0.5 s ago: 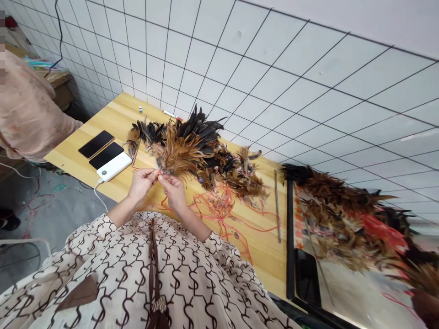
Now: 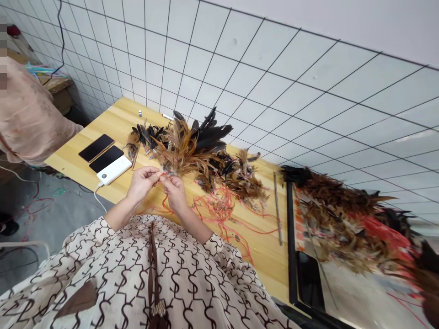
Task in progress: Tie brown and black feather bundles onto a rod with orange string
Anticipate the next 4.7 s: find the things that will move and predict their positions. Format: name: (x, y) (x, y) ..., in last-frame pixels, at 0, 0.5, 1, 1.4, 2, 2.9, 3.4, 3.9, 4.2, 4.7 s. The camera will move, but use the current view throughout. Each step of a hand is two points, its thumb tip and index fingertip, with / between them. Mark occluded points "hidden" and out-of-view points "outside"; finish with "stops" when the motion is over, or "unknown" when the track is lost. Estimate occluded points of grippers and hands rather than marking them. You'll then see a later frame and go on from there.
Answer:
rod with brown and black feathers: (171, 165) (175, 159) (180, 159) (185, 158) (199, 150) (197, 171) (200, 171) (197, 172) (198, 172) (195, 170)
orange string: (162, 177) (166, 170) (170, 171) (175, 170) (181, 179) (183, 189) (185, 186) (183, 186) (183, 188) (180, 184)
small brown feather bundle: hidden hidden hidden hidden hidden (167, 143) (167, 143) (169, 139) (169, 141) (185, 140)
left hand: (164, 174)/(161, 174) (165, 169)/(165, 169) (168, 170)/(172, 168) (171, 172)/(178, 166) (164, 189)/(168, 187) (150, 159)/(151, 160) (169, 158)/(165, 158) (168, 158)/(166, 158) (164, 160)/(165, 161) (181, 171)/(175, 172)
right hand: (158, 174)/(161, 184) (165, 167)/(161, 174) (171, 167)/(168, 176) (177, 166)/(174, 177) (191, 154)/(188, 162) (189, 174)/(187, 181) (192, 173)/(189, 182) (190, 172)/(187, 182) (190, 173)/(188, 183) (184, 171)/(185, 183)

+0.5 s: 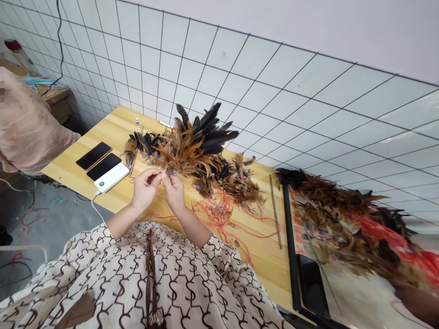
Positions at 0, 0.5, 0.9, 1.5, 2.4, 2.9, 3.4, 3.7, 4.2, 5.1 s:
rod with brown and black feathers: (171, 164) (176, 165) (181, 164) (195, 156) (194, 176) (197, 176) (194, 177) (194, 177) (191, 175) (190, 176)
orange string: (163, 176) (167, 177) (172, 176) (177, 185) (180, 194) (182, 192) (181, 192) (180, 193) (178, 190) (175, 197)
small brown feather bundle: hidden hidden hidden hidden (163, 149) (163, 149) (165, 146) (165, 147) (179, 147) (189, 159)
left hand: (161, 175)/(161, 175) (165, 176)/(169, 174) (168, 178)/(174, 172) (161, 195)/(166, 192) (147, 166)/(149, 166) (166, 163)/(162, 163) (165, 164)/(164, 164) (161, 166)/(162, 167) (178, 176)/(172, 178) (180, 181)/(178, 184)
right hand: (161, 173)/(158, 180) (168, 173)/(165, 182) (173, 172)/(171, 183) (187, 159)/(184, 167) (186, 179)/(184, 187) (189, 179)/(186, 187) (187, 178)/(185, 187) (187, 178)/(185, 188) (181, 177)/(182, 188) (180, 178)/(180, 190)

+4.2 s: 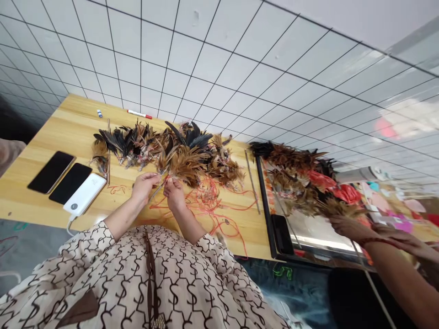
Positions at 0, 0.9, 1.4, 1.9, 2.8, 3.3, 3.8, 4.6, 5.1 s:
rod with brown and black feathers: (176, 170) (175, 173) (176, 173) (173, 171) (167, 169) (166, 170) (166, 168) (173, 191) (177, 193)
orange string: (165, 188) (165, 199) (166, 200) (163, 196) (163, 184) (162, 185) (165, 184) (167, 179) (167, 185)
small brown feather bundle: (162, 162) (179, 181) (182, 185) (176, 181) hidden hidden hidden hidden hidden
left hand: (163, 175)/(157, 177) (166, 180)/(164, 184) (165, 182)/(167, 188) (161, 181)/(163, 185) (154, 178)/(154, 186) (152, 179)/(151, 188) (148, 177)/(150, 182) (155, 193)/(157, 193) (161, 195)/(163, 198)
right hand: (166, 174)/(169, 185) (166, 179)/(168, 189) (165, 180)/(165, 189) (161, 180)/(163, 189) (166, 181)/(165, 183) (163, 182)/(163, 185) (168, 182)/(165, 190) (169, 164)/(171, 168) unknown

